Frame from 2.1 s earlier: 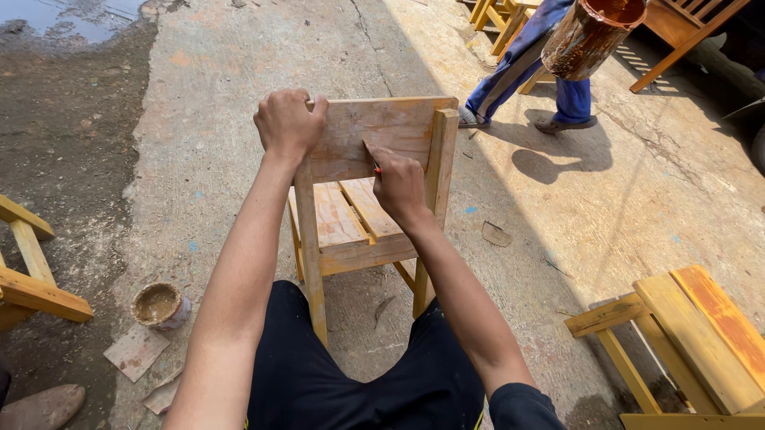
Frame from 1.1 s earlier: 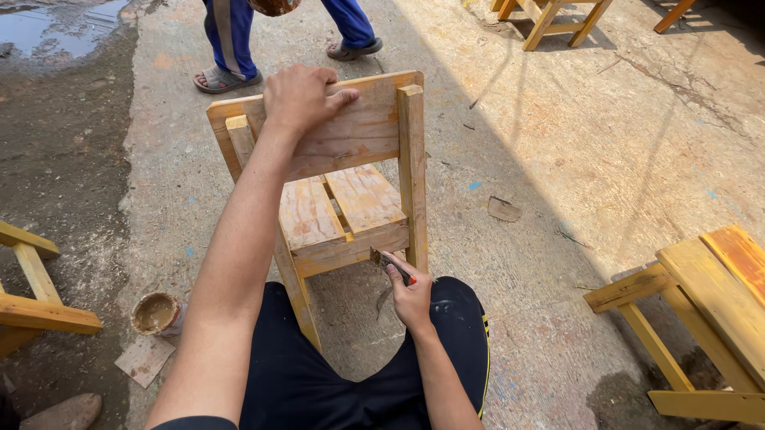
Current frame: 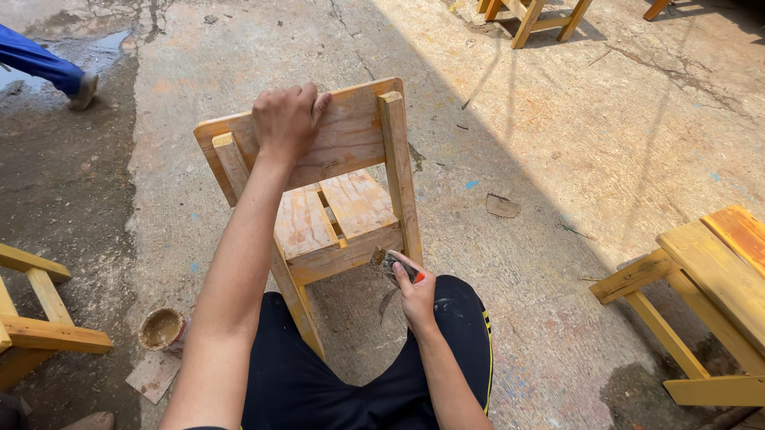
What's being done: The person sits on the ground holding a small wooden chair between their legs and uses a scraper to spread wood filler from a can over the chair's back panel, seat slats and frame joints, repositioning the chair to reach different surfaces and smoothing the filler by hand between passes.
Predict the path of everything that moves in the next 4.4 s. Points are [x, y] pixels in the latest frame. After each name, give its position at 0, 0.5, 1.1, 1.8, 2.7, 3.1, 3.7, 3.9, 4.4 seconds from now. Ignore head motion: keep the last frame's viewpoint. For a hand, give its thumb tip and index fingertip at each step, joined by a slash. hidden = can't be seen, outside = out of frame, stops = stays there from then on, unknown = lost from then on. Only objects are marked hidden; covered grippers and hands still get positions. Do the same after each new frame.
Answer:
metal scraper with orange grip: [397, 265] [400, 265] [398, 265] [403, 263] [404, 264] [405, 263] [419, 250] [418, 251] [413, 256]
left hand: [332, 96]/[310, 104] [371, 181]/[373, 143] [359, 197]/[358, 159] [347, 179]/[352, 185] [342, 166]/[355, 175] [346, 162]/[355, 171] [345, 158]/[360, 163] [327, 163]/[348, 168] [295, 176]/[315, 182]
right hand: [395, 264]/[393, 253] [399, 264]/[395, 253] [398, 263]/[395, 253] [403, 262]/[400, 252] [404, 260]/[402, 250] [406, 260]/[403, 250] [420, 246]/[417, 236] [417, 247]/[414, 237] [412, 253]/[411, 244]

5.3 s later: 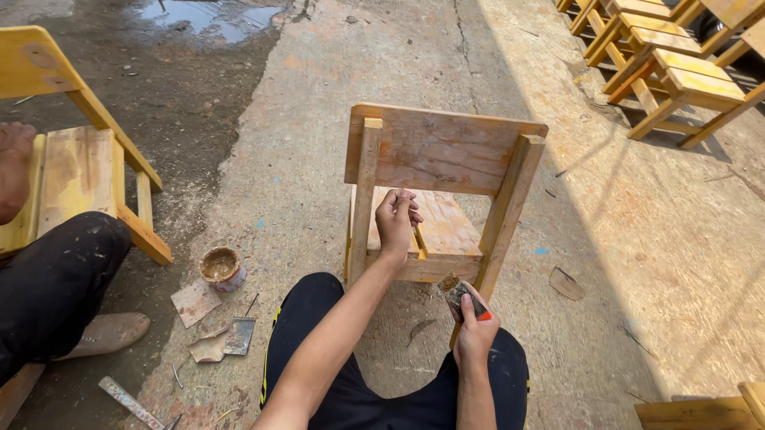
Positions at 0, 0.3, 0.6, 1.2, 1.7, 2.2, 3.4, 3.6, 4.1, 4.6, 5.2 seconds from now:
small sanded wooden chair: [428, 215] [428, 215] [423, 210] [424, 210] [426, 208] [426, 208] [419, 217] [414, 220] [403, 225] [409, 223] [408, 222]
metal scraper with orange grip: [464, 299] [462, 300] [466, 300] [468, 301] [467, 302] [449, 299] [229, 223] [223, 248] [221, 265] [226, 266] [228, 254]
left hand: [407, 187]/[417, 193] [461, 201]/[463, 166] [472, 226]/[491, 186] [476, 201]/[497, 161] [434, 197]/[442, 176] [266, 304]/[256, 292] [399, 270]/[377, 242] [400, 261]/[374, 229] [410, 261]/[384, 229] [418, 267]/[393, 232] [414, 268]/[389, 234]
right hand: [466, 295]/[466, 285] [464, 297]/[463, 286] [469, 297]/[469, 287] [469, 297]/[469, 287] [472, 298]/[471, 288] [460, 294]/[450, 287] [234, 216]/[229, 222] [221, 246]/[222, 245] [215, 260]/[217, 261] [223, 262]/[227, 262] [221, 248]/[228, 250]

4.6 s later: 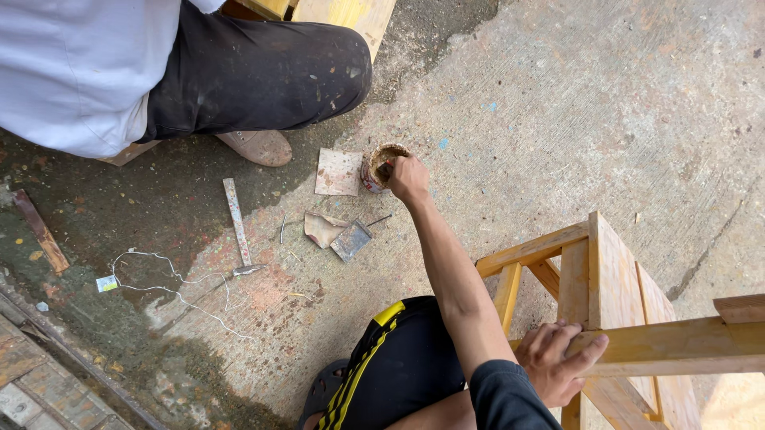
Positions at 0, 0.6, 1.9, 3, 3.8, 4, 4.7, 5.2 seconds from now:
small sanded wooden chair: [622, 334] [624, 335] [680, 350] [684, 375] [670, 370] [667, 366] [663, 374] [659, 366]
metal scraper with orange grip: [388, 168] [403, 163] [439, 194] outside outside outside outside outside
left hand: [585, 383]/[607, 340] [580, 380]/[604, 340] [564, 364]/[584, 323] [670, 318]/[665, 263] [647, 315]/[652, 272] [639, 313]/[648, 273] [634, 316]/[642, 279] [631, 314]/[638, 280]
right hand: [389, 163]/[391, 165] [403, 153]/[406, 159] [447, 186]/[439, 186] outside outside outside outside outside

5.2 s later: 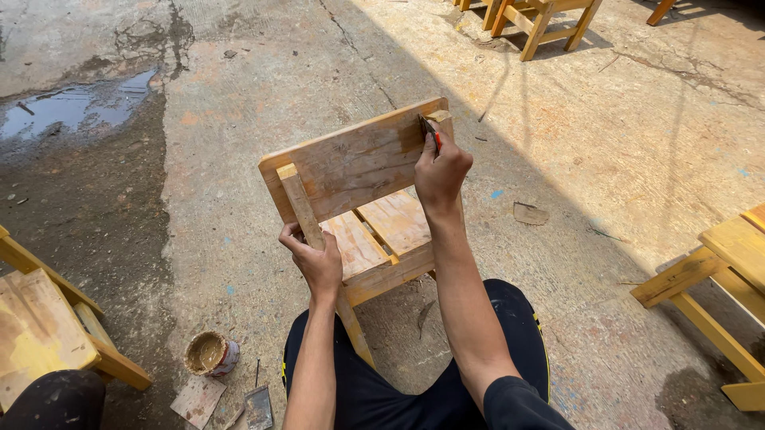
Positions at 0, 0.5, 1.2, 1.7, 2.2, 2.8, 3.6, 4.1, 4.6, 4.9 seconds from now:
metal scraper with orange grip: [430, 131] [439, 158] [427, 169] [395, 165] [470, 178] [442, 221] [419, 190] [383, 204] [385, 192] [386, 212]
right hand: [426, 136]/[425, 122] [436, 159]/[437, 145] [423, 166]/[425, 162] [398, 168]/[398, 159] [467, 176]/[468, 176] [449, 218]/[439, 210] [418, 196]/[419, 187] [387, 223]/[377, 203] [395, 206]/[379, 188] [396, 218]/[381, 203]

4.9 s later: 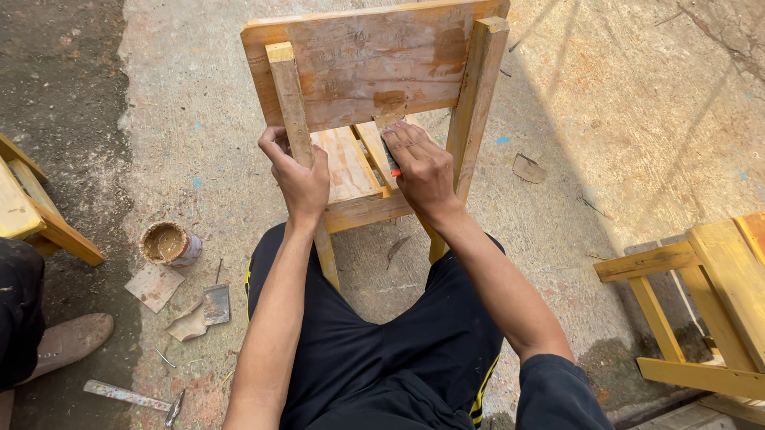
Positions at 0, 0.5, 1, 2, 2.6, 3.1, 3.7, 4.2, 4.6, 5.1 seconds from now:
metal scraper with orange grip: [390, 141] [407, 133] [398, 134] [443, 66] [451, 61] [450, 53] [439, 59] [435, 67] [428, 89] [441, 94]
right hand: [400, 150]/[387, 129] [420, 146]/[407, 123] [409, 150]/[397, 126] [445, 85]/[437, 51] [465, 87]/[450, 51] [464, 78]/[451, 43] [452, 75]/[440, 46] [453, 80]/[437, 53] [449, 100]/[429, 75] [455, 93]/[441, 71]

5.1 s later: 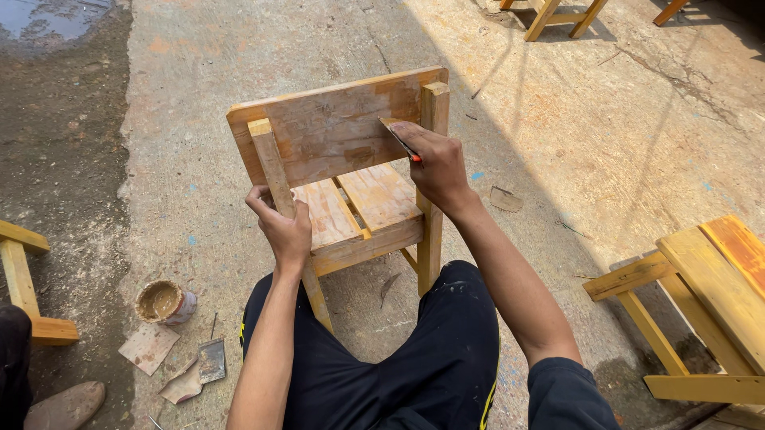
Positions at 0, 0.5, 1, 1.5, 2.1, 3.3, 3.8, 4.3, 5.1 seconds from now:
small sanded wooden chair: [347, 188] [348, 192] [357, 185] [349, 186] [344, 177] [349, 193] [350, 190] [358, 191] [373, 195]
metal scraper with orange grip: [399, 139] [488, 143] [466, 229] [422, 237] [395, 230] [313, 258] [339, 237] [339, 288] [339, 279]
left hand: [298, 199]/[270, 189] [301, 201]/[272, 189] [316, 233]/[281, 213] [266, 148]/[235, 116] [262, 146]/[263, 134] [291, 203]/[307, 196] [290, 205]/[306, 197] [296, 213]/[309, 208] [323, 206]/[353, 181]
right hand: [411, 137]/[396, 121] [490, 145]/[488, 137] [471, 226]/[469, 219] [430, 233]/[420, 226] [407, 232]/[402, 224] [316, 269]/[312, 236] [338, 241]/[337, 219] [333, 287]/[330, 267] [337, 285]/[334, 260]

